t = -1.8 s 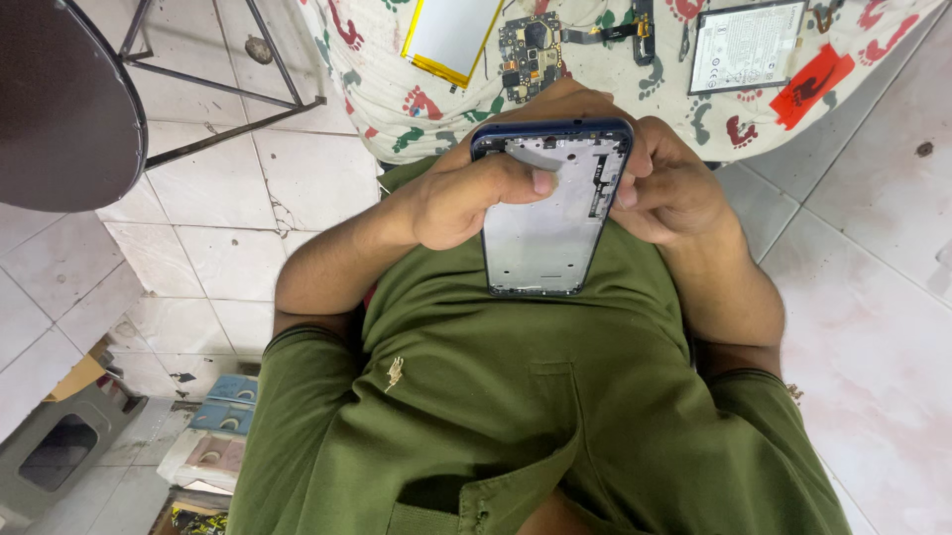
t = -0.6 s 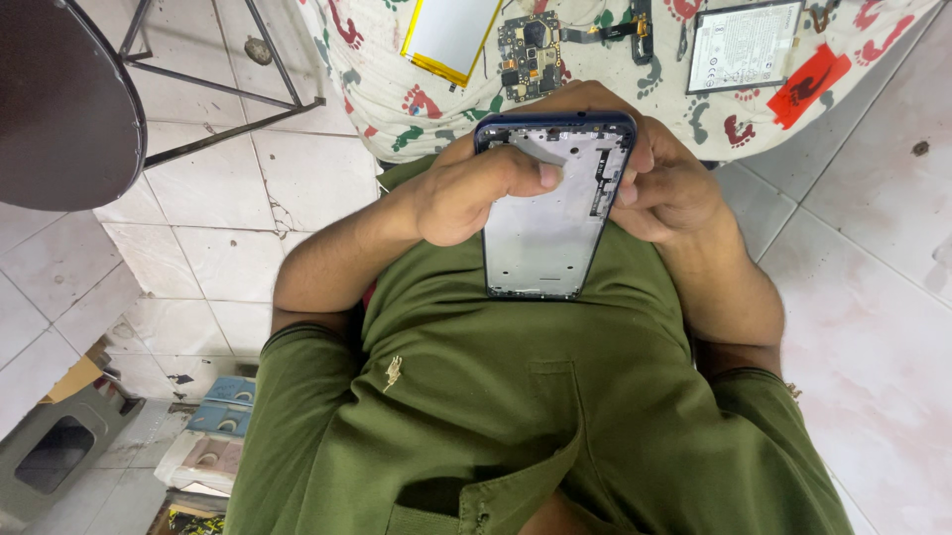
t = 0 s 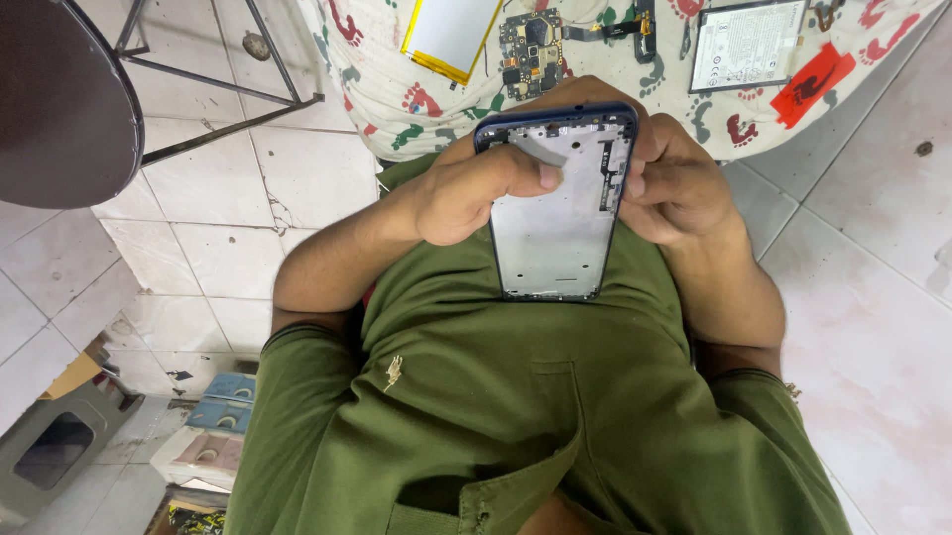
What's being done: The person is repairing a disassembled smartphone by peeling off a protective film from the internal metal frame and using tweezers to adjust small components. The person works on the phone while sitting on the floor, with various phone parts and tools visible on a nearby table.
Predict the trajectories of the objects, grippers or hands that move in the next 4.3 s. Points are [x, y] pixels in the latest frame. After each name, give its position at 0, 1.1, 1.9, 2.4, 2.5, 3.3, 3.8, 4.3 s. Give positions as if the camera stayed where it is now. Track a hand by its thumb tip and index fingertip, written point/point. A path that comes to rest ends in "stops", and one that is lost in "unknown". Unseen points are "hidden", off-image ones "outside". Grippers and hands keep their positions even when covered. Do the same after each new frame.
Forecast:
blue phone frame with metal plate: [555, 205] [584, 249] [583, 262] [584, 250] [583, 244] [564, 208] [565, 198] [593, 146]
left hand: [538, 173]/[595, 161] [530, 239]/[645, 158] [587, 194]/[661, 161] [584, 231]/[682, 194] [562, 240]/[660, 182] [544, 209]/[646, 135] [582, 189]/[651, 111] [573, 124]/[626, 67]
right hand: [638, 178]/[604, 183] [674, 230]/[686, 210] [689, 246]/[728, 224] [687, 240]/[708, 230] [688, 232]/[700, 237] [646, 190]/[650, 152] [637, 195]/[660, 163] [553, 209]/[583, 172]

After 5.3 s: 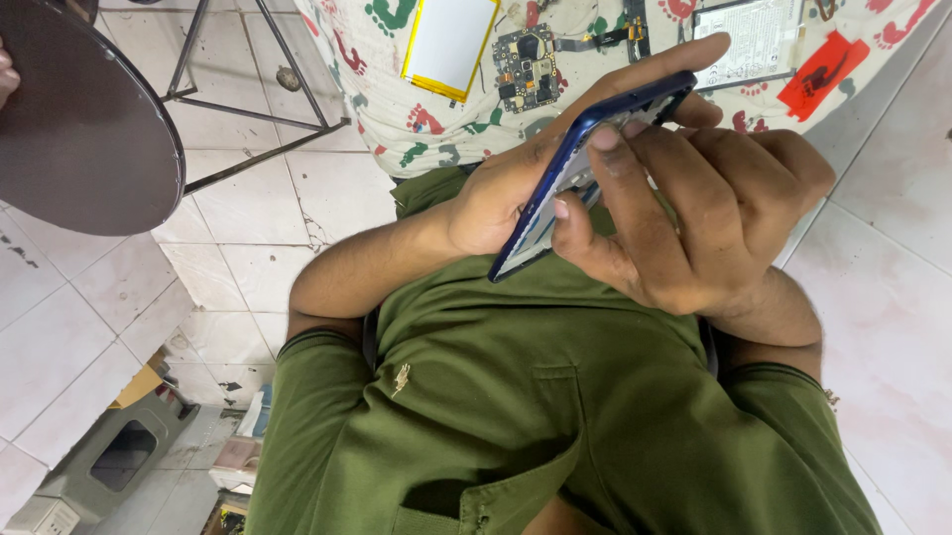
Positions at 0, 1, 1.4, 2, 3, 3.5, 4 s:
left hand: [559, 137]/[674, 72] [578, 133]/[613, 34] [612, 129]/[567, 68] [615, 149]/[611, 106] [566, 151]/[583, 114] [598, 146]/[592, 114] [602, 162]/[581, 116]
right hand: [560, 197]/[608, 130] [591, 196]/[635, 135] [656, 171]/[667, 115] [631, 192]/[647, 142] [611, 190]/[628, 131] [622, 191]/[634, 140] [623, 192]/[630, 144]

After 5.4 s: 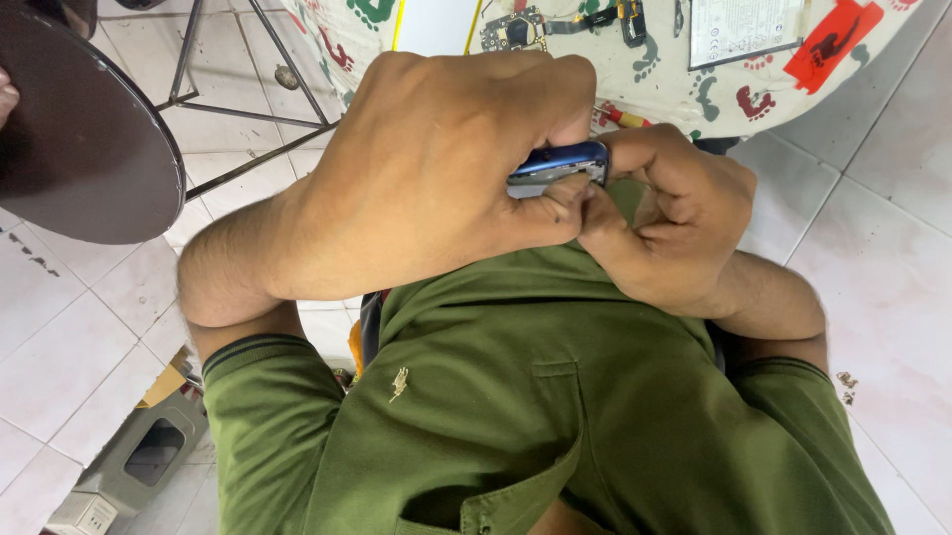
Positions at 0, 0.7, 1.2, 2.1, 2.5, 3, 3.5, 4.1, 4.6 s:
blue phone frame with metal plate: [553, 172] [548, 169] [542, 169] [535, 165] [528, 162] [524, 162] [528, 192] [686, 129] [688, 126]
left hand: [581, 192]/[547, 130] [579, 185]/[546, 125] [567, 186]/[529, 132] [553, 146]/[530, 99] [528, 145]/[567, 91] [517, 147]/[563, 95] [548, 214]/[542, 163] [532, 288]/[519, 294] [520, 266]/[527, 278]
right hand: [585, 186]/[595, 160] [565, 184]/[591, 154] [564, 183]/[584, 150] [578, 181]/[583, 116] [574, 179]/[578, 115] [570, 180]/[576, 118] [552, 218]/[582, 176] [593, 267]/[594, 253] [591, 256]/[596, 252]

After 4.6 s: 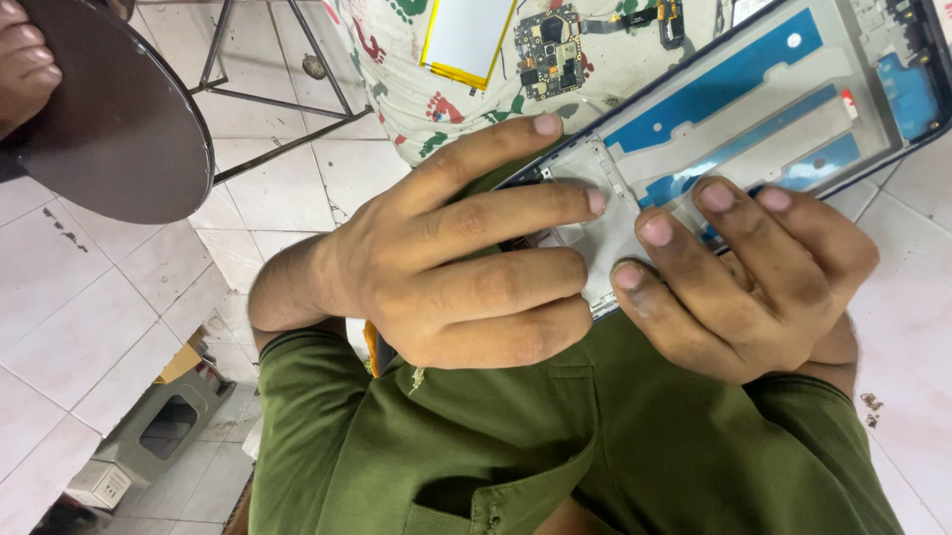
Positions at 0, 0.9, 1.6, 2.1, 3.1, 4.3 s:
blue phone frame with metal plate: [729, 137] [592, 156] [587, 142] [606, 144] [610, 146] [617, 158]
left hand: [550, 270]/[556, 281] [580, 138]/[596, 105] [608, 28]/[600, 55] [608, 115]/[610, 22] [633, 114]/[616, 55] [643, 135]/[641, 66]
right hand: [619, 263]/[626, 260] [624, 160]/[647, 85] [631, 134]/[648, 86] [638, 130]/[660, 82] [643, 120]/[648, 102] [677, 108]/[662, 137]

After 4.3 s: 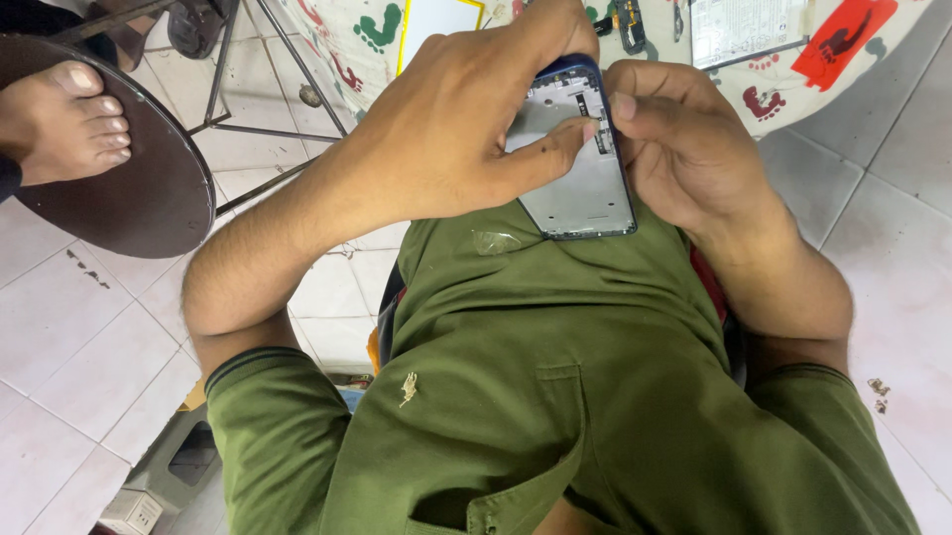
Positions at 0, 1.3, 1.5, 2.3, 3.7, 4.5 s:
left hand: [584, 133]/[569, 68] [561, 138]/[589, 103] [562, 125]/[593, 84] [590, 105]/[610, 66] [590, 107]/[609, 67] [563, 110]/[592, 64]
right hand: [624, 104]/[615, 133] [614, 124]/[593, 116] [617, 119]/[591, 99] [629, 88]/[579, 54] [630, 89]/[596, 83] [610, 110]/[584, 92]

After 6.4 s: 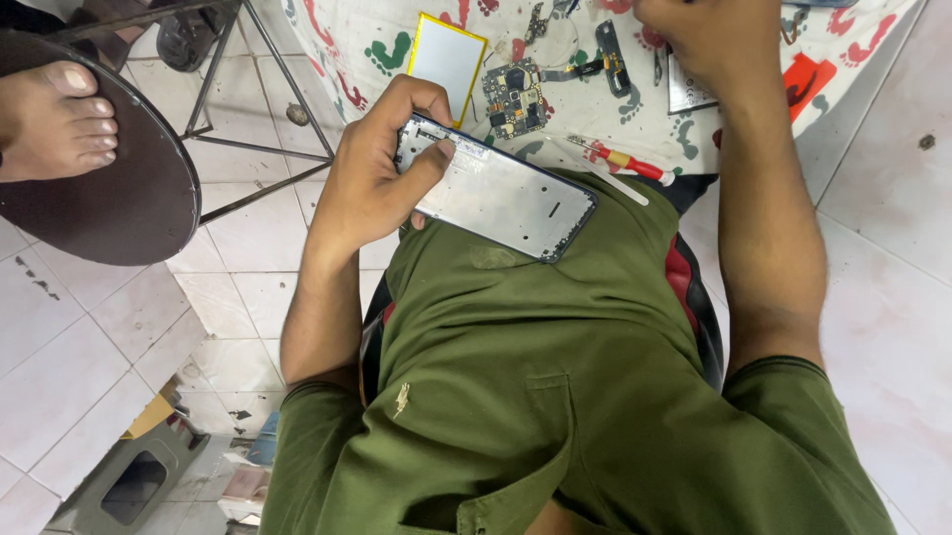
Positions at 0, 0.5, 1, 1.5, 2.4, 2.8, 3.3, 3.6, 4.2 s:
blue phone frame with metal plate: [495, 193] [512, 208] [527, 225] [540, 238] [518, 221] [522, 221] [510, 213] [507, 208] [514, 206]
left hand: [441, 150]/[443, 123] [468, 179]/[464, 145] [496, 210]/[503, 173] [509, 225]/[533, 188] [496, 208]/[505, 159] [499, 207]/[506, 160] [486, 185]/[493, 134] [486, 176]/[493, 122] [492, 174]/[499, 123]

